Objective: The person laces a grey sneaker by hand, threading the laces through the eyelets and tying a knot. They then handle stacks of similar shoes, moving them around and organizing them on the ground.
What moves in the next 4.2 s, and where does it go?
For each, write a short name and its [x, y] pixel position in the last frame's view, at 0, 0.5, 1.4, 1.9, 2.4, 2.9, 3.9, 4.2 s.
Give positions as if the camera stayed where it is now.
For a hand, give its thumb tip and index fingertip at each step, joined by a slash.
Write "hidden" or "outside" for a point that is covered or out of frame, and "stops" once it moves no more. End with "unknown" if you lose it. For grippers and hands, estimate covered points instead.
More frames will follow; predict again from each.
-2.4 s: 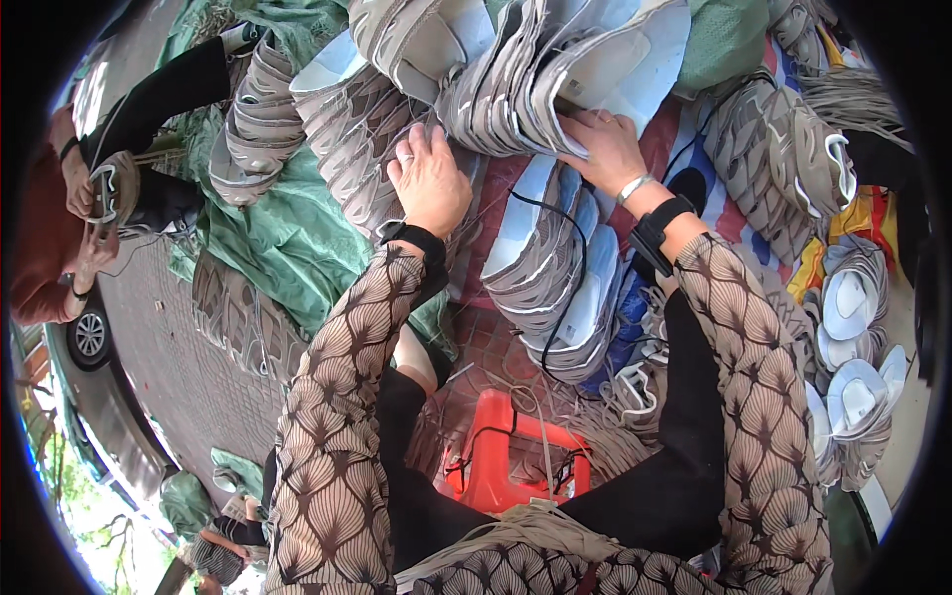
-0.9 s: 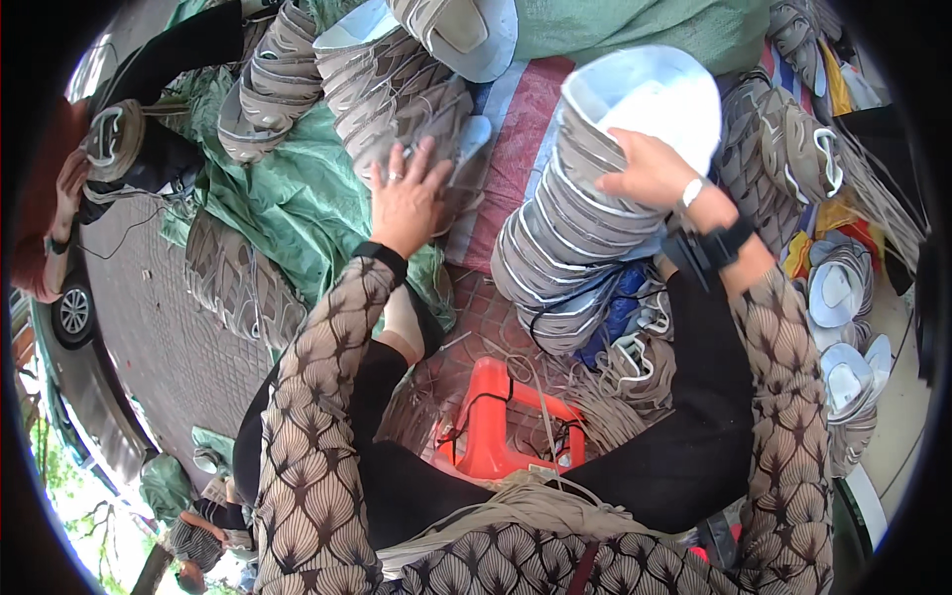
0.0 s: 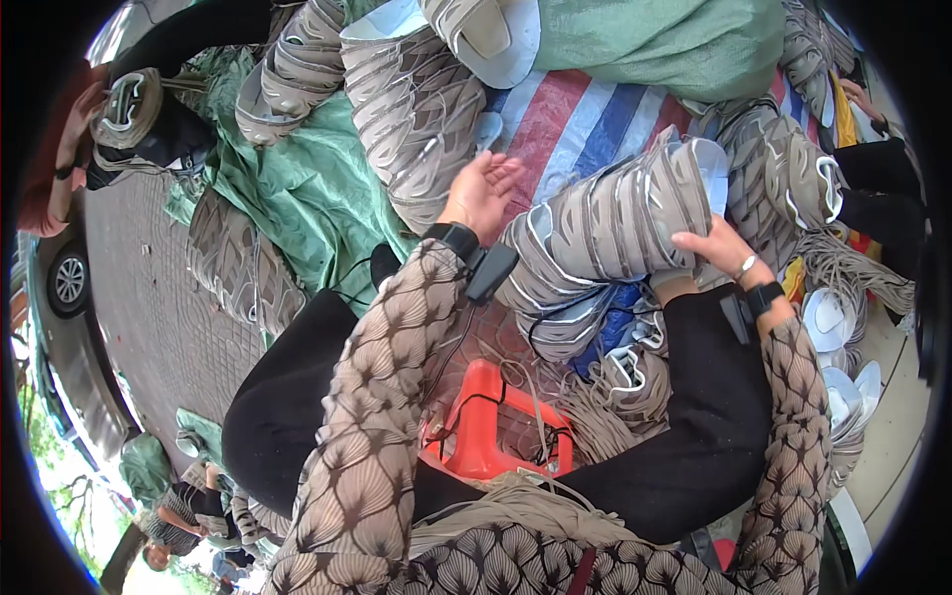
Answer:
stack of grey shoe uppers: [625, 216] [639, 219] [593, 167] [594, 167] [642, 164] [740, 194] [580, 167] [612, 166]
short stack of grey shoe uppers: [547, 290] [547, 290] [547, 290] [547, 290] [547, 290] [547, 290] [542, 277] [577, 271]
left hand: [485, 150]/[504, 154] [441, 124]/[460, 115] [541, 213]/[490, 185] [543, 212]/[494, 189] [617, 242]/[557, 183] [694, 291]/[643, 201] [476, 263]/[485, 271] [525, 259]/[538, 271]
right hand: [677, 239]/[670, 221] [691, 287]/[685, 257] [640, 179]/[637, 173] [618, 184]/[615, 172] [670, 192]/[666, 174] [784, 246]/[790, 217] [587, 155]/[581, 142] [626, 152]/[618, 140]

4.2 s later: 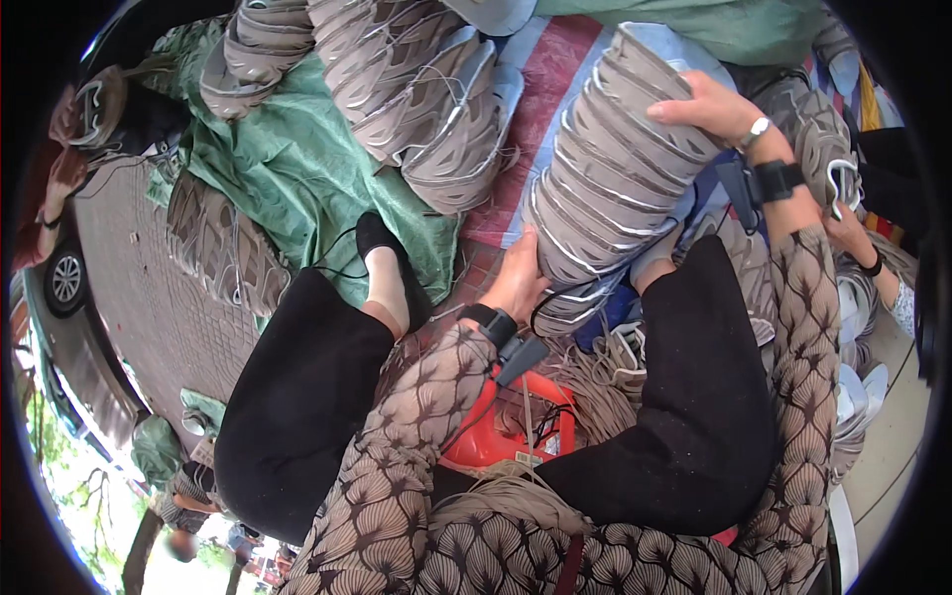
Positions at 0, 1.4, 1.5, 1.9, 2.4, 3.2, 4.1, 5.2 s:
stack of grey shoe uppers: [637, 131] [644, 113] [638, 109] [654, 108] [654, 108] [637, 126] [684, 138] [718, 139]
long stack of grey shoe uppers: [416, 89] [416, 89] [416, 89] [416, 89] [355, 71] [345, 95] [327, 111] [329, 115]
left hand: [529, 227]/[544, 238] [520, 239]/[527, 256] [516, 238]/[505, 243] [478, 184]/[427, 112] [417, 156]/[390, 79] [402, 181]/[371, 104] [344, 207]/[315, 128] [333, 228]/[313, 166]
right hand: [652, 115]/[641, 100] [631, 101]/[636, 79] [635, 88]/[647, 52] [583, 180]/[559, 140] [619, 262]/[589, 232] [647, 211]/[675, 182] [729, 204]/[739, 180] [807, 169]/[784, 144]

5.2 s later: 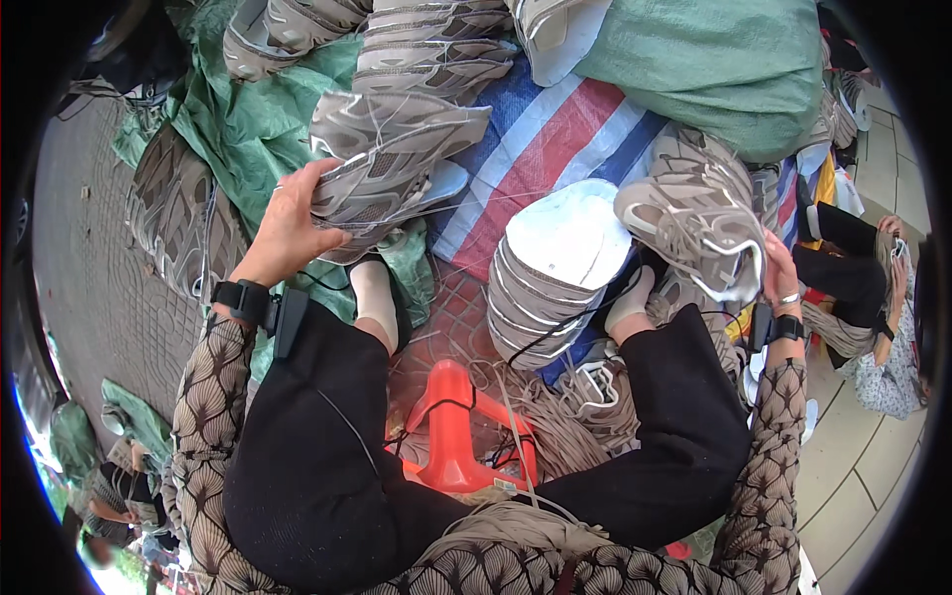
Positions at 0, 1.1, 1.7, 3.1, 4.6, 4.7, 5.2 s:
stack of grey shoe uppers: [699, 213] [683, 240] stops
short stack of grey shoe uppers: [553, 275] [550, 263] [541, 277] [526, 281] [561, 278] [561, 281] [535, 277]
long stack of grey shoe uppers: [416, 112] [414, 113] [409, 114] [406, 126] [480, 126] stops
left hand: [341, 234]/[336, 160] [370, 215]/[347, 155] [377, 211]/[356, 156] [352, 223]/[305, 181] [505, 345]/[525, 323] [508, 348]/[530, 322] [492, 365]/[497, 356]
right hand: [768, 246]/[750, 223] [594, 234]/[600, 237] [669, 193]/[666, 203] [473, 212]/[471, 181] [582, 306]/[573, 299] [579, 308]/[570, 301] [546, 340]/[534, 319]

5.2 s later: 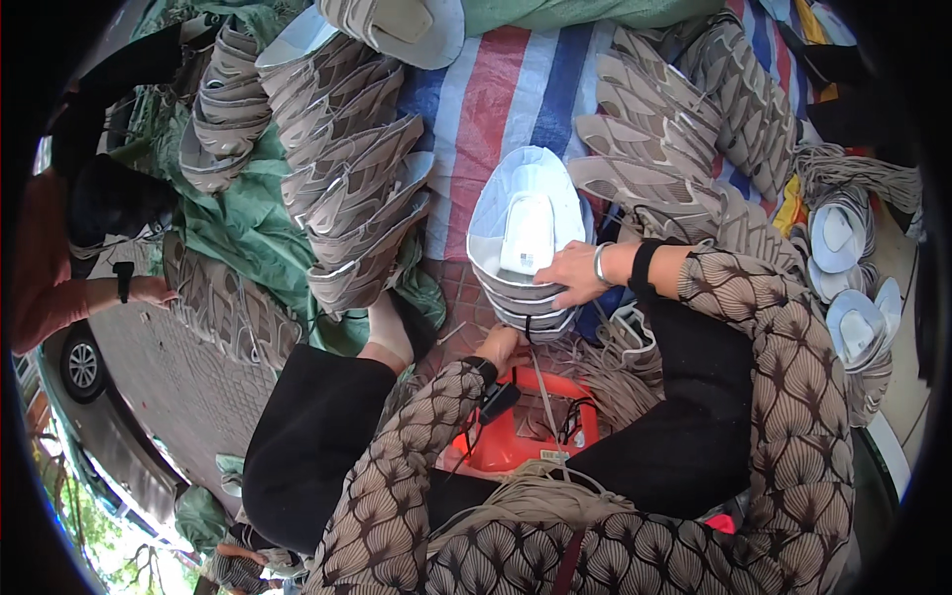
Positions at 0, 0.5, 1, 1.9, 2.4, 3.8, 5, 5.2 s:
stack of grey shoe uppers: [650, 141] [650, 141] [645, 151] [608, 129] [617, 136] [646, 182] [549, 150] [545, 143]
short stack of grey shoe uppers: [528, 241] [527, 229] [527, 229] [527, 229] [527, 229] [527, 229] [475, 245] [480, 237]
black cord: [528, 327] [528, 327] [528, 327] [528, 327] [528, 327] [528, 327] [528, 327] [511, 315]
left hand: [526, 337]/[531, 326] [458, 241]/[450, 222] [654, 236]/[649, 247] [594, 247]/[577, 227] [673, 275]/[671, 258] [551, 176]/[543, 171] [430, 263]/[428, 265] [433, 249]/[422, 253]
right hand: [557, 299]/[541, 282] [589, 118]/[577, 108] [672, 119]/[686, 137] [641, 106]/[647, 115] [642, 137]/[633, 126] [645, 195]/[638, 173] [534, 151]/[524, 117] [526, 127]/[527, 102]

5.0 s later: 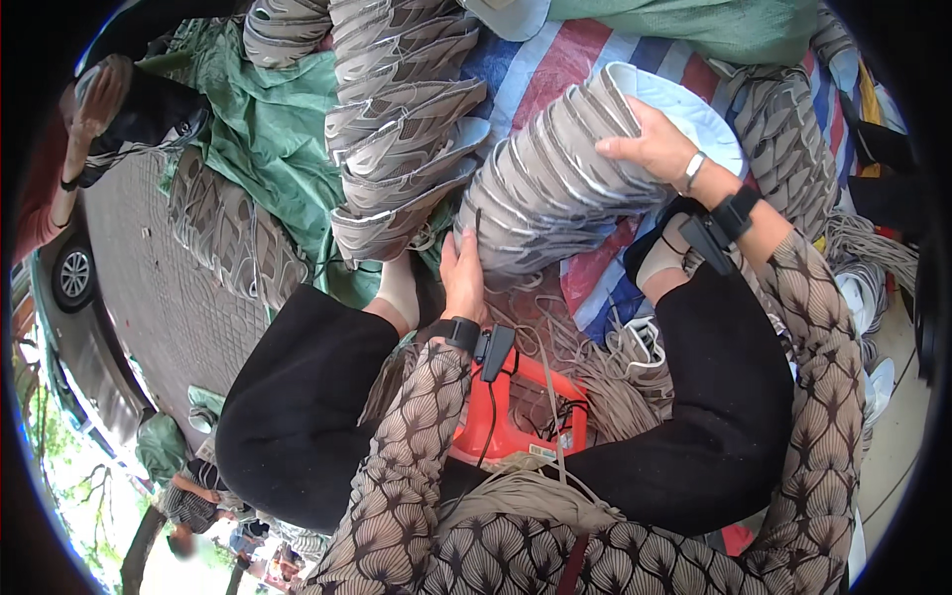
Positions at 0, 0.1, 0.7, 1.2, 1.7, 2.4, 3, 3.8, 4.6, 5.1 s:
stack of grey shoe uppers: [610, 149] [606, 141] [606, 129] stops
black cord: [478, 223] [476, 223] [472, 222] [466, 270] outside outside [369, 537] [359, 476] hidden hidden
left hand: [463, 230]/[458, 232] [470, 216]/[455, 219] [484, 238]/[468, 229] [462, 216]/[459, 229] unknown
right hand: [603, 144]/[597, 110] [596, 120]/[601, 97] [602, 147]/[604, 107] [779, 236]/[779, 202] [830, 387]/[834, 365] outside [801, 518]/[786, 509] [879, 405]/[883, 378] unknown

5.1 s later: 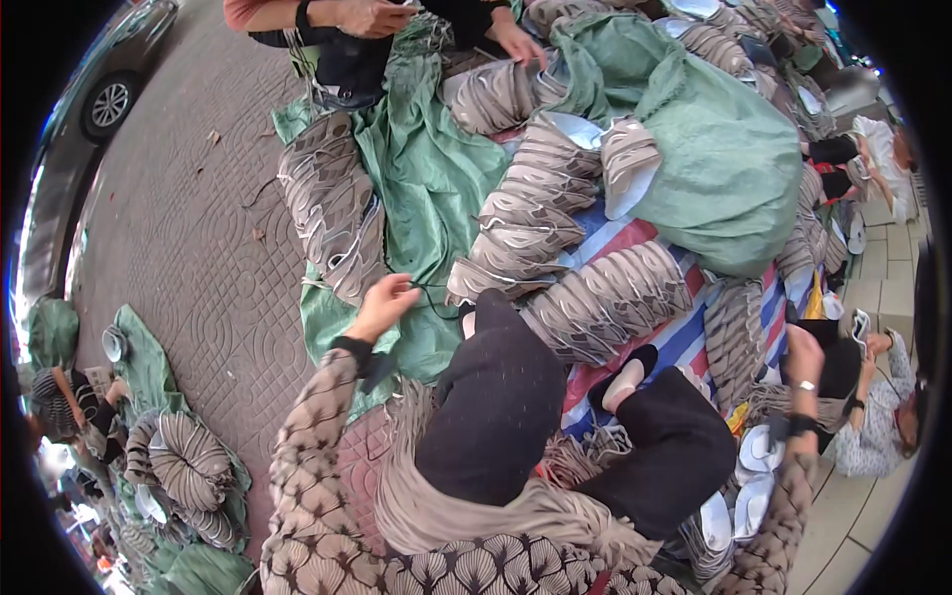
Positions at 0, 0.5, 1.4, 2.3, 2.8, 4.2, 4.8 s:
long stack of grey shoe uppers: [531, 205] [546, 209] [550, 190] [537, 212] [536, 248] [534, 240] [533, 251]
small stack of grey shoe uppers: [629, 167] [629, 167] [637, 157] [665, 170] [609, 192] [601, 188] [602, 185]
left hand: [416, 293]/[409, 275] [505, 235]/[490, 228] [531, 202]/[526, 185] [577, 220]/[577, 220] [539, 193]/[552, 176] [526, 261]/[498, 219] [467, 256]/[483, 232]
right hand: [799, 340]/[796, 329] [562, 221]/[566, 210] [623, 172]/[642, 174] [658, 200]/[653, 189] [602, 221]/[599, 214] [596, 200]/[593, 193] [589, 208]/[585, 204]

